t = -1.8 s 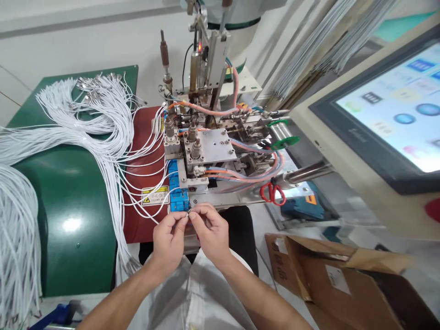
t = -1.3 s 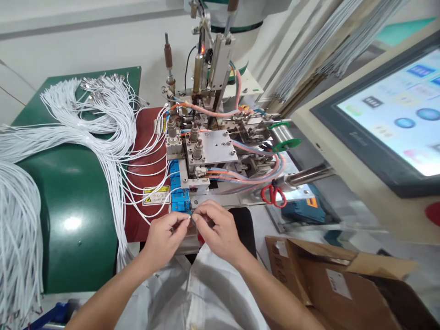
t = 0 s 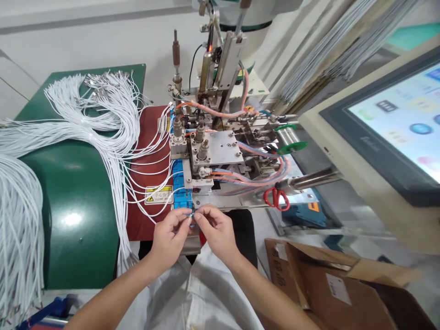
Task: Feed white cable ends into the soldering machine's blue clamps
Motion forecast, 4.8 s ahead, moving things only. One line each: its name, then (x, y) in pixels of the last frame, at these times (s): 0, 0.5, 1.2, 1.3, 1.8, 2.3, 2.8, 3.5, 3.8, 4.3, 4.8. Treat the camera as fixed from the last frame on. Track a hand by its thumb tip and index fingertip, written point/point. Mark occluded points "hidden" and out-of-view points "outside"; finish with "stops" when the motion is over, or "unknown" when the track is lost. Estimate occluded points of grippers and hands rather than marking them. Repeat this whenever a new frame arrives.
white cable: (151, 218) (141, 221) (143, 218) (143, 218) (142, 216) (152, 206) stops
white cable: hidden hidden hidden hidden hidden hidden (159, 250) (167, 236) (159, 225) (157, 226) (154, 227)
left hand: (189, 219)/(191, 211) (173, 210)/(181, 210) (173, 208)/(179, 211) (173, 209)/(179, 212) (171, 216)/(179, 209) (151, 266)/(147, 280) (167, 268)/(169, 257) (159, 236)/(170, 228) (188, 232)/(194, 224) (199, 225)/(203, 226) (196, 223)/(198, 222)
right hand: (197, 214)/(197, 220) (198, 207)/(196, 211) (196, 200)/(198, 212) (196, 200)/(198, 212) (213, 196)/(208, 207) (217, 207)/(213, 222) (223, 209)/(220, 224) (226, 214)/(216, 226) (211, 226)/(207, 229) (208, 220)/(202, 224) (208, 213)/(202, 218)

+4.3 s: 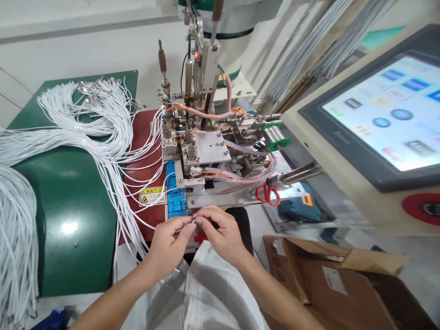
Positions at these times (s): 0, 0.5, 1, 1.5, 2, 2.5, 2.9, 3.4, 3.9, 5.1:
white cable: (150, 226) (147, 227) (148, 225) (148, 225) (145, 227) (146, 226) (140, 226) (139, 224) (138, 224) (145, 211)
left hand: (191, 223)/(196, 224) (188, 221)/(191, 220) (185, 219)/(189, 224) (185, 223)/(189, 230) (183, 219)/(187, 219) (183, 220)/(183, 209) (170, 214)/(178, 211) (168, 210)/(174, 208) (168, 210)/(173, 210) (145, 251)/(145, 262)
right hand: (199, 217)/(193, 221) (199, 211)/(194, 216) (192, 214)/(190, 220) (194, 218)/(191, 224) (192, 216)/(189, 221) (191, 213)/(190, 220) (192, 205)/(191, 211) (192, 206)/(191, 211) (190, 201)/(190, 208) (209, 196)/(207, 210)

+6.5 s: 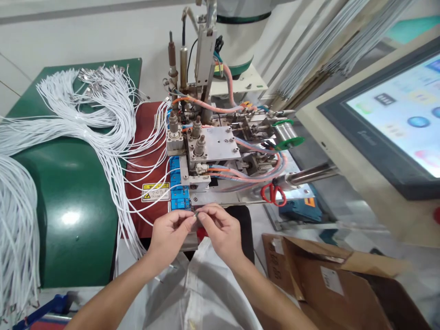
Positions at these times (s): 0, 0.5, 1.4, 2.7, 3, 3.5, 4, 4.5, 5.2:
white cable: (149, 223) (151, 220) (145, 231) (143, 230) (146, 221) (148, 221) (149, 218) (143, 225) (141, 226)
left hand: (194, 218)/(195, 219) (190, 217)/(195, 219) (187, 224)/(194, 223) (185, 222)/(190, 225) (186, 217)/(189, 214) (186, 219)/(192, 206) (187, 217)/(190, 204) (174, 207)/(180, 207) (170, 206)/(179, 208)
right hand: (201, 213)/(198, 215) (199, 213)/(196, 216) (196, 217)/(191, 220) (193, 215)/(189, 220) (193, 219)/(189, 216) (195, 213)/(193, 218) (194, 211)/(194, 216) (196, 203)/(194, 208) (196, 200)/(195, 207)

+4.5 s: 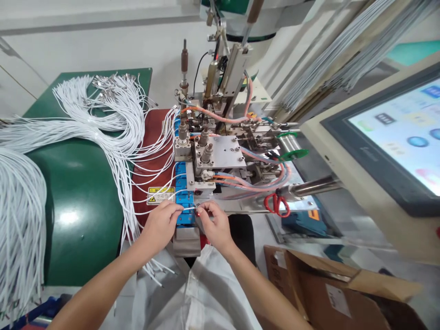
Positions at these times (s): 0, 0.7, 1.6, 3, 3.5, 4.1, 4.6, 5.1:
white cable: (148, 226) (146, 227) (146, 229) (155, 218) stops
white cable: hidden hidden hidden (139, 245) (137, 232) (154, 230) (156, 223) (155, 221)
left hand: (179, 211)/(185, 211) (175, 210)/(183, 212) (174, 216)/(181, 215) (149, 255)/(147, 255) (149, 236)/(146, 243) (194, 232)/(202, 231) (194, 222)/(199, 219) (192, 219)/(196, 220)
right hand: (200, 208)/(198, 213) (201, 205)/(200, 212) (197, 202)/(200, 215) (224, 205)/(219, 220) (225, 209)/(222, 224) (218, 223)/(209, 225) (205, 216)/(202, 222) (200, 215)/(197, 219)

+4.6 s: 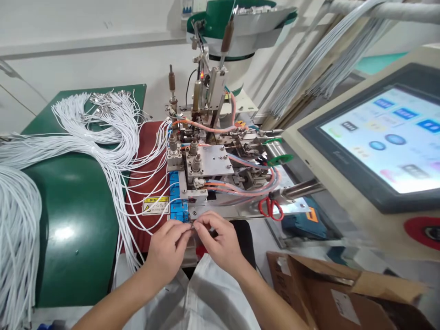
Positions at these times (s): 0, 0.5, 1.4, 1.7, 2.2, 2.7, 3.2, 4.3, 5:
white cable: (151, 234) (151, 231) (148, 232) (149, 231) (149, 230) (146, 238) (149, 230) (145, 233) (140, 229)
left hand: (188, 231)/(193, 227) (186, 228)/(190, 229) (183, 230)/(185, 235) (184, 229)/(186, 234) (183, 230)/(187, 234) (184, 237)/(187, 250) (183, 231)/(187, 230) (180, 229)/(185, 218) (170, 219)/(178, 219)
right hand: (198, 224)/(195, 231) (193, 224)/(190, 228) (190, 224)/(187, 232) (189, 225)/(187, 230) (190, 226)/(189, 230) (195, 236)/(190, 241) (190, 228)/(189, 235) (195, 219)/(193, 225) (194, 214)/(193, 221)

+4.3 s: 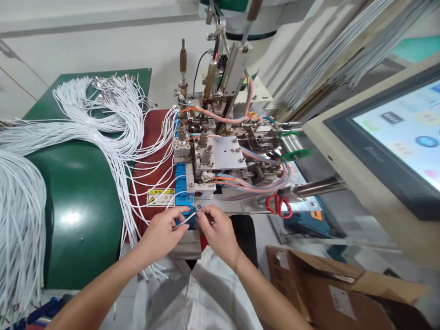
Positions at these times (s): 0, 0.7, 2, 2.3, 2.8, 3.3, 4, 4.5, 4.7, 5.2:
white cable: (150, 225) (144, 221) (155, 215) (155, 215) (155, 215) (155, 215) hidden hidden hidden hidden
white cable: hidden hidden (145, 240) (160, 223) (163, 221) (159, 220) (154, 218) stops
left hand: (185, 222)/(191, 211) (175, 211)/(183, 211) (156, 247)/(153, 254) (182, 225)/(191, 221) (197, 224)/(199, 224) (191, 216)/(197, 215) (189, 216)/(193, 212) (188, 216)/(193, 214) (187, 221)/(195, 222) (188, 219)/(193, 220)
right hand: (201, 212)/(199, 218) (200, 207)/(198, 214) (221, 205)/(214, 218) (212, 222)/(208, 222) (203, 220)/(198, 222) (206, 214)/(200, 213) (198, 214)/(194, 216) (197, 214)/(193, 217) (196, 217)/(194, 223) (196, 215)/(195, 221)

